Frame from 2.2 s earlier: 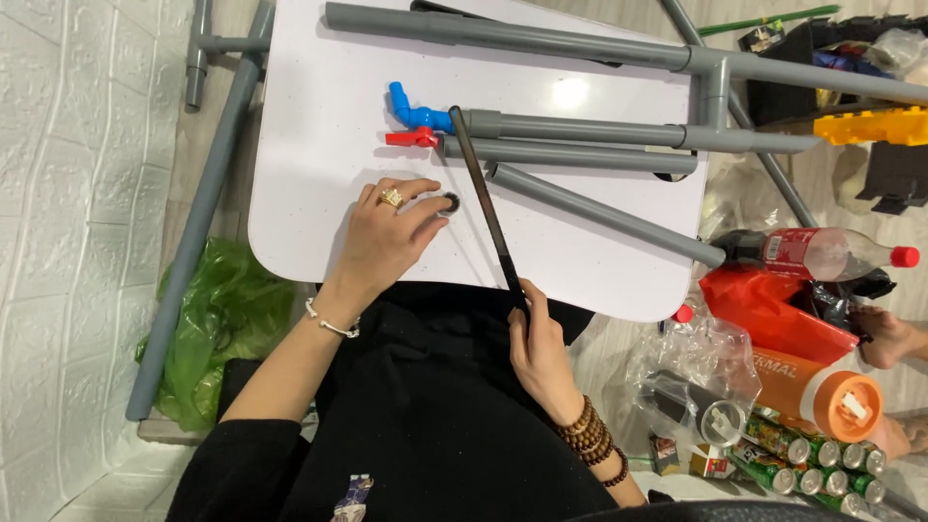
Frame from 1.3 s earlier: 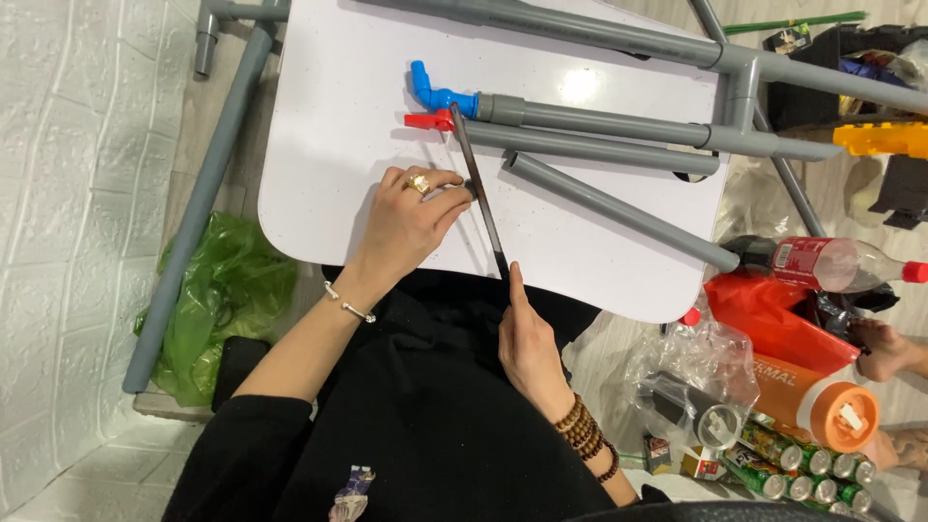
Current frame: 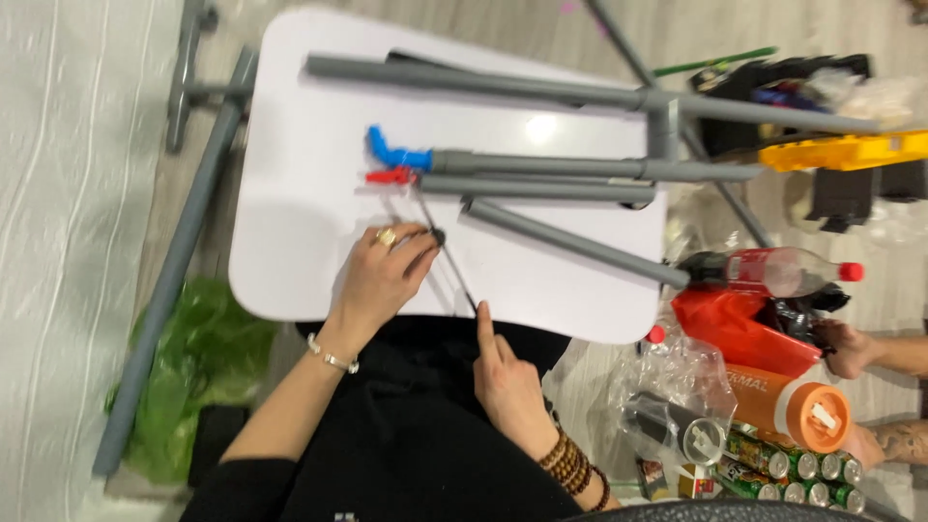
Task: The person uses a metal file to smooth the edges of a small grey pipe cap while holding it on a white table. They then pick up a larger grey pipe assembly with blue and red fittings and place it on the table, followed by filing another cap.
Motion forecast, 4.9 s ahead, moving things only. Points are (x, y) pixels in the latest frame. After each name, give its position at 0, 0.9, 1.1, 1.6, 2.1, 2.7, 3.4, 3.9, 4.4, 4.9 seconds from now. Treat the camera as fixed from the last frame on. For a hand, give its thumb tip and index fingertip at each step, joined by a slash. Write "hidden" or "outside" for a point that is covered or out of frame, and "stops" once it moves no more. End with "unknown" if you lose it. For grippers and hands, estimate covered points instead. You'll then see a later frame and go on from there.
right hand: (486, 360)/(487, 305) (489, 354)/(489, 302) (494, 350)/(482, 297) (495, 352)/(482, 300) (494, 355)/(481, 302) (500, 347)/(478, 299) (501, 346)/(481, 298) (504, 350)/(485, 303) (497, 343)/(480, 293) (495, 342)/(475, 293)

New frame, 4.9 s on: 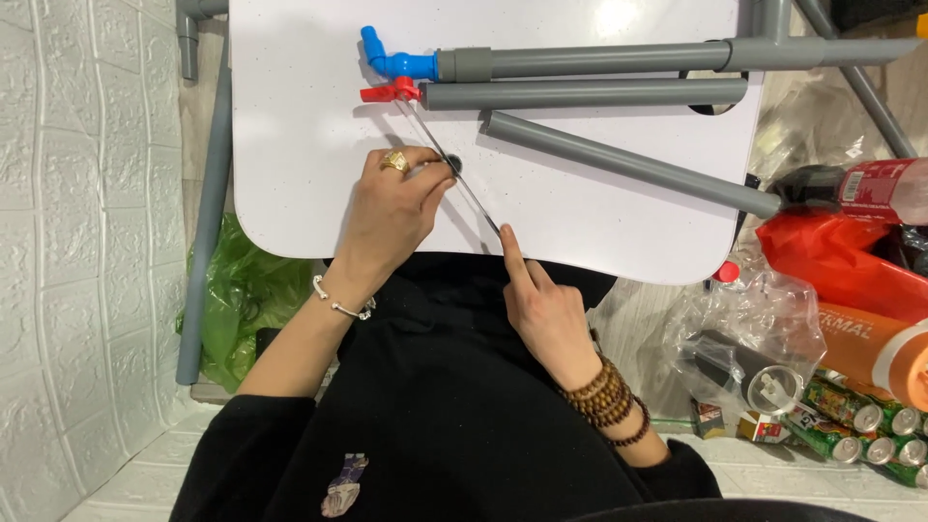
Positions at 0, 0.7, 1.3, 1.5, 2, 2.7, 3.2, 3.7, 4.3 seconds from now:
long thin metal file blade: (470, 193) (426, 173) (450, 201) (425, 167) (436, 178) (446, 195) (453, 202) (457, 207) (449, 194)
small grey pipe cap: (452, 165) (426, 167) (423, 165) (425, 164) (421, 161) (421, 167) (424, 164) stops
left hand: (453, 178)/(449, 178) (427, 177)/(425, 173) (426, 173)/(424, 169) (427, 173)/(425, 169) (417, 172)/(420, 165) (417, 179)/(422, 170) (423, 174)/(426, 169) (427, 178)/(427, 169) (429, 178)/(432, 171)
right hand: (526, 278)/(500, 223) (501, 268)/(471, 215) (517, 288)/(489, 235) (493, 258)/(466, 203) (493, 272)/(477, 220) (507, 286)/(486, 228) (519, 286)/(490, 234) (521, 285)/(493, 237) (515, 274)/(487, 226)

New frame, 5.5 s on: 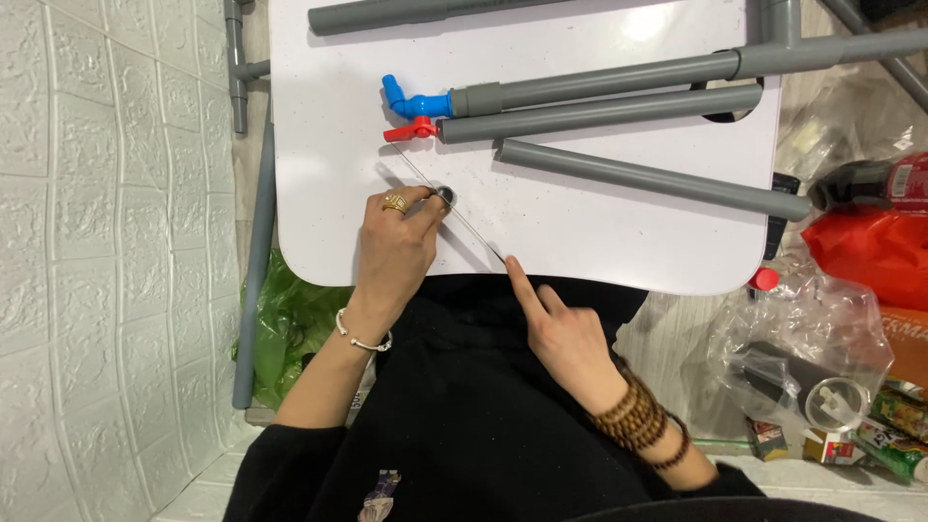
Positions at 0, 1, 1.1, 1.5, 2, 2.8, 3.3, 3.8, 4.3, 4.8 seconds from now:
long thin metal file blade: (470, 226) (438, 196) (439, 196) (438, 199) (444, 219) (426, 212) (414, 193) (427, 213) (428, 208) (417, 189)
small grey pipe cap: (445, 196) (448, 205) (447, 199) (443, 199) (417, 190) (417, 200) (422, 200) (403, 187) (419, 194) (425, 195)
left hand: (444, 205)/(445, 201) (448, 213)/(449, 206) (444, 210)/(446, 202) (444, 211)/(445, 205) (417, 201)/(418, 194) (415, 211)/(421, 207) (424, 211)/(424, 205) (403, 197)/(405, 193) (418, 207)/(420, 202) (421, 206)/(425, 198)
right hand: (547, 304)/(506, 254) (515, 281)/(476, 230) (515, 283)/(479, 231) (516, 284)/(480, 234) (530, 301)/(487, 250) (507, 291)/(471, 245) (498, 274)/(457, 224) (515, 295)/(474, 243) (507, 286)/(469, 239) (495, 270)/(459, 223)

